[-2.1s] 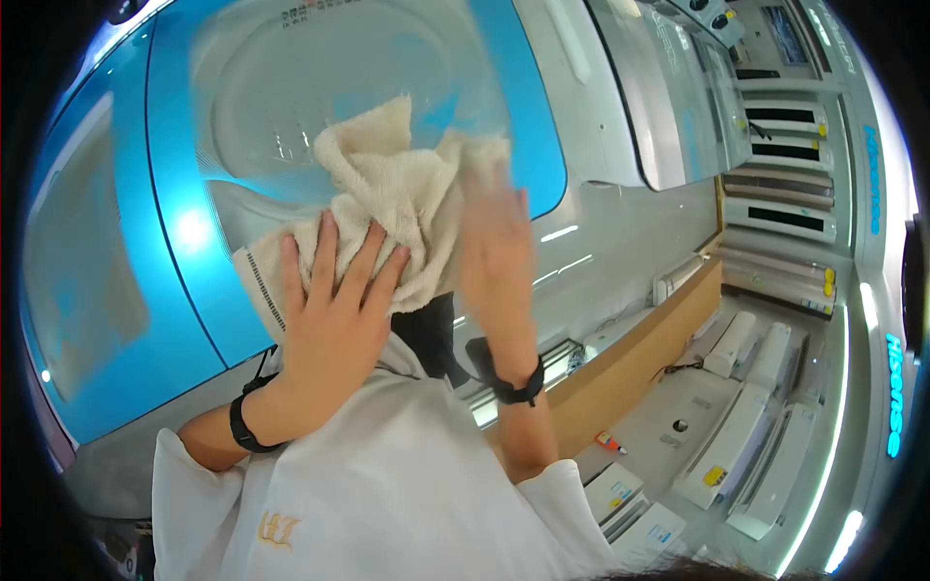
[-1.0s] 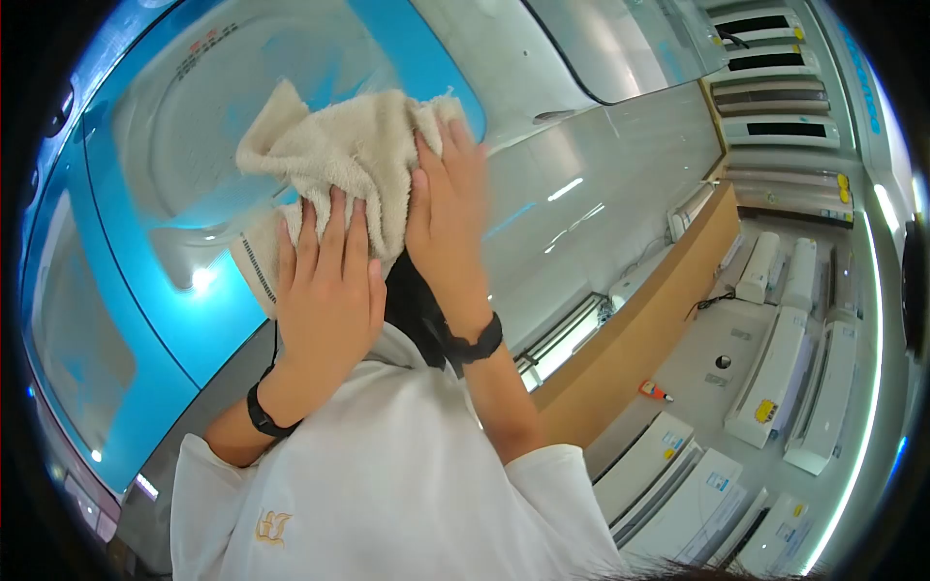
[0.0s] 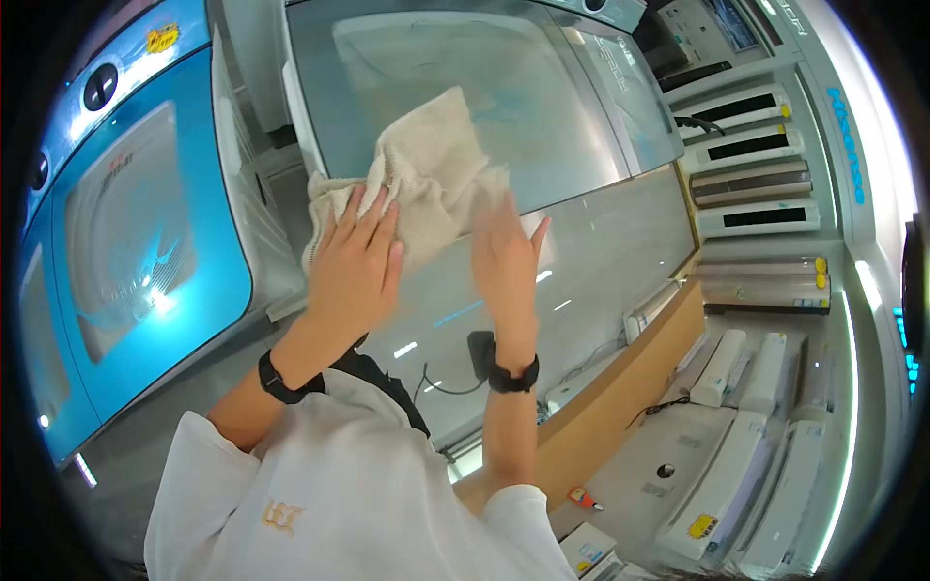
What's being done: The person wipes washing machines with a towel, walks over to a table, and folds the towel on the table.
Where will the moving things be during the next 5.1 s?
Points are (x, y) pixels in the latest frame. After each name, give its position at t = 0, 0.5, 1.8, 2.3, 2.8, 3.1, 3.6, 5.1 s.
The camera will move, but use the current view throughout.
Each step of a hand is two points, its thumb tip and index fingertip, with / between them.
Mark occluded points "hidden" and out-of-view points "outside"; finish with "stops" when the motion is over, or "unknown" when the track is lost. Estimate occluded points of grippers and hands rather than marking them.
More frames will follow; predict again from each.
cream towel: (418, 182) (468, 208) (577, 171) (581, 163) (594, 166) (597, 144) (594, 147) (492, 120)
left hand: (392, 250)/(391, 203) (402, 292)/(411, 241) (558, 220)/(562, 185) (574, 201)/(570, 174) (582, 195)/(582, 169) (597, 170)/(592, 147) (588, 166)/(584, 142) (449, 109)/(445, 66)
right hand: (474, 220)/(483, 199) (541, 250)/(538, 222) (609, 190)/(612, 167) (597, 184)/(592, 165) (610, 185)/(609, 167) (610, 144)/(610, 130) (604, 152)/(607, 136) (550, 123)/(533, 112)

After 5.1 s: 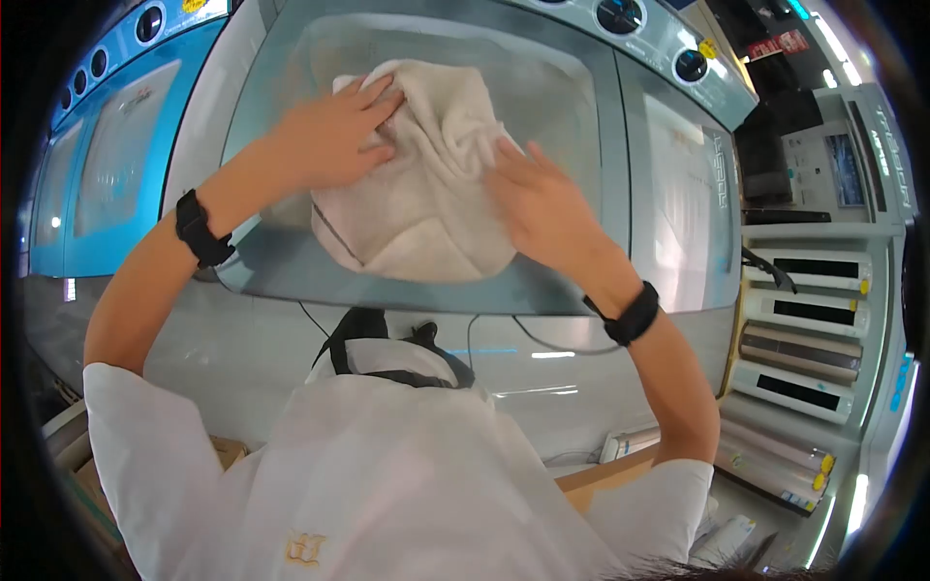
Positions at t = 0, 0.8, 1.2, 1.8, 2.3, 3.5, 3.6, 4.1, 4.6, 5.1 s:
cream towel: (421, 174) (344, 195) (402, 219) (587, 278) (678, 291) (751, 327) (751, 347) (769, 378) (759, 351) (818, 336)
left hand: (378, 146)/(394, 90) (298, 205)/(322, 149) (316, 280)/(340, 226) (528, 323)/(554, 279) (639, 320)/(656, 292) (732, 344)/(734, 335) (734, 359)/(737, 352) (758, 387)/(762, 380) (760, 350)/(760, 343) (813, 331)/(820, 325)
right hand: (504, 201)/(486, 180) (369, 273)/(370, 239) (472, 254)/(477, 225) (595, 316)/(609, 303) (664, 326)/(680, 313) (750, 343)/(757, 334) (750, 359)/(758, 352) (767, 387)/(774, 381) (756, 363)/(761, 357) (807, 364)/(813, 365)

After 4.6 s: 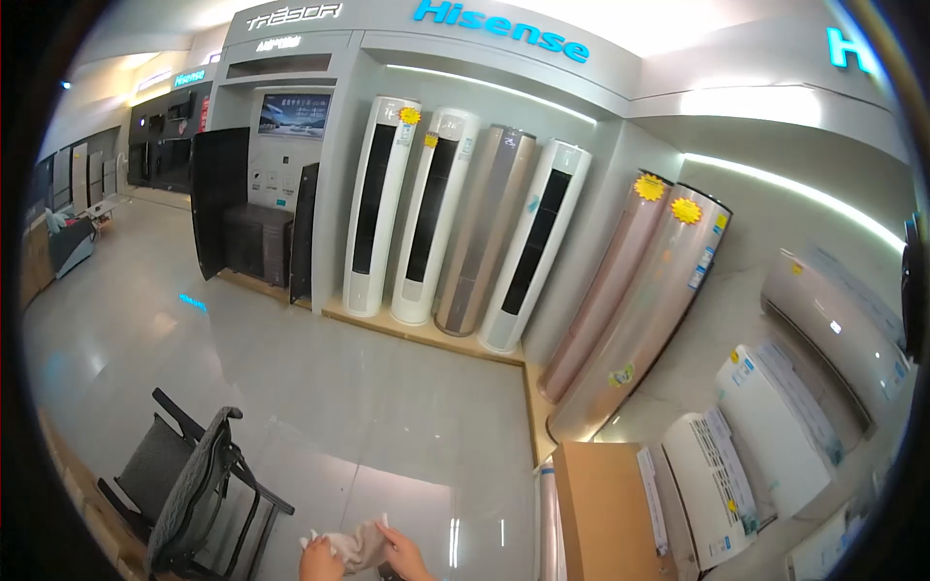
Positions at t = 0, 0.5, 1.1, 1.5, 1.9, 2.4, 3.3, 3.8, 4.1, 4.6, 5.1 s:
cream towel: (355, 546) (358, 317) (314, 268) (280, 261) (266, 218) (236, 195) (193, 172) (176, 181) (158, 178) (137, 174) (118, 173)
left hand: (345, 559)/(335, 542) (329, 351)/(317, 324) (307, 284)/(303, 280) (279, 284)/(275, 277) (265, 222)/(261, 217) (236, 199)/(230, 197) (192, 175)/(189, 175) (176, 182)/(176, 183) (158, 181)/(158, 181) (138, 171)/(138, 170) (120, 172)/(117, 178)
right hand: (386, 546)/(378, 526) (423, 365)/(433, 337) (333, 273)/(338, 254) (298, 251)/(300, 233) (278, 218)/(282, 205) (247, 194)/(248, 186) (200, 170)/(201, 164) (180, 180)/(180, 177) (163, 174)/(163, 171) (142, 175)/(142, 172) (123, 169)/(120, 169)

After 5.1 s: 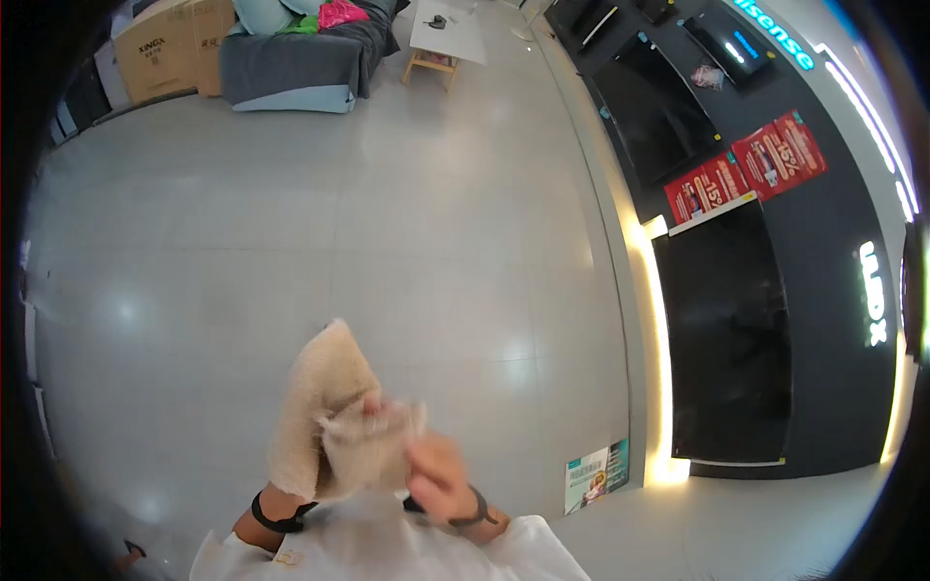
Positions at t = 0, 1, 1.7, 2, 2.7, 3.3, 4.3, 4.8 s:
cream towel: (341, 421) outside outside outside (435, 35) (420, 32) stops
left hand: (364, 440)/(347, 368) outside/(409, 2) outside outside (425, 33)/(433, 34) (408, 31)/(415, 33) (414, 32)/(424, 31) (415, 34)/(424, 33)
right hand: (412, 484)/(386, 438) outside outside outside (427, 32)/(433, 35) (412, 36)/(417, 38) (419, 37)/(426, 37) (419, 35)/(427, 33)

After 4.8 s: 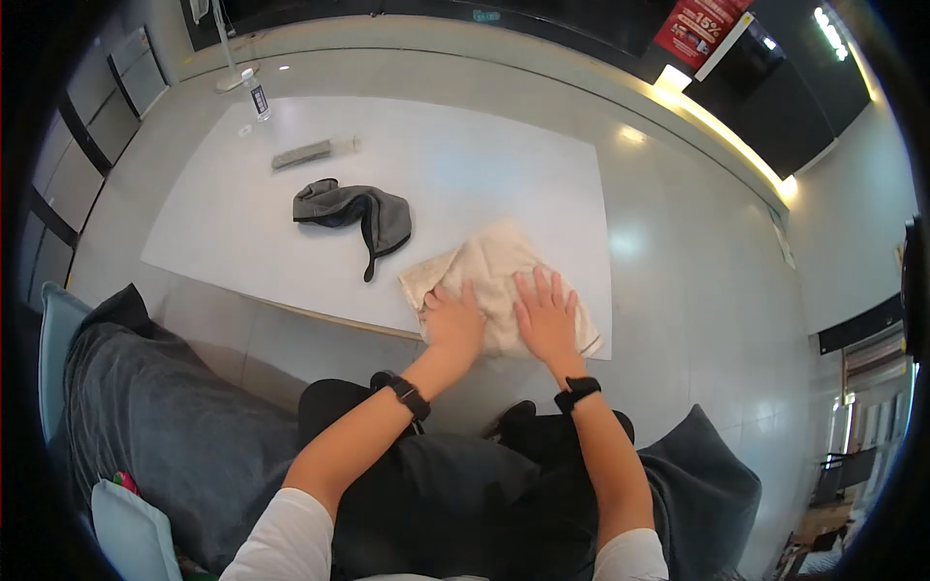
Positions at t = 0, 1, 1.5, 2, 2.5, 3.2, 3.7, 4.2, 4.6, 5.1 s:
cream towel: (494, 288) (517, 285) (534, 275) (534, 278) (540, 255) (545, 217) (547, 211) (462, 284) (378, 239) (376, 266)
dark grey cloth: (357, 211) (357, 211) (357, 211) (357, 211) (357, 211) (357, 211) (357, 211) (357, 211) (315, 181) (319, 179)
left hand: (479, 320)/(466, 283) (495, 312)/(482, 268) (522, 286)/(508, 243) (528, 281)/(510, 242) (532, 262)/(523, 223) (542, 228)/(539, 195) (547, 220)/(542, 189) (437, 306)/(438, 269) (362, 241)/(354, 213) (354, 284)/(352, 249)
right hand: (519, 310)/(520, 278) (531, 290)/(538, 257) (559, 263)/(562, 235) (571, 302)/(581, 273) (565, 265)/(569, 237) (563, 212)/(570, 195) (563, 210)/(568, 192) (456, 329)/(458, 297) (378, 255)/(382, 229) (397, 301)/(393, 271)

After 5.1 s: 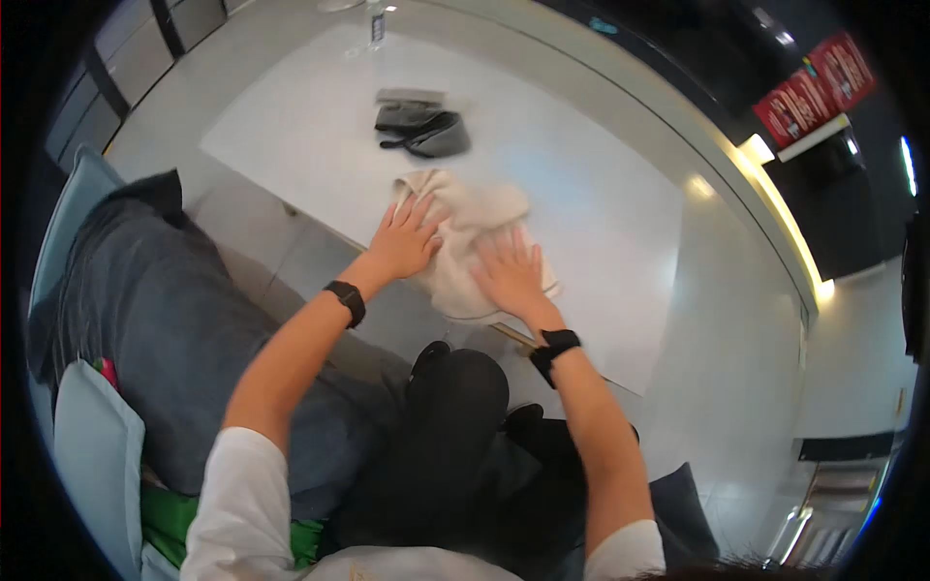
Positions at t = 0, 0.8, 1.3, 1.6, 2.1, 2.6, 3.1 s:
cream towel: (465, 235) (485, 247) (488, 234) (514, 234) (474, 210) (349, 169) (290, 128)
left hand: (437, 245)/(445, 210) (455, 223)/(450, 190) (435, 229)/(451, 191) (449, 232)/(456, 200) (448, 231)/(457, 196) (309, 195)/(302, 163) (265, 139)/(254, 122)
right hand: (476, 277)/(480, 245) (518, 265)/(529, 235) (524, 245)/(526, 207) (552, 277)/(540, 242) (453, 262)/(481, 221) (354, 223)/(341, 189) (310, 161)/(308, 140)

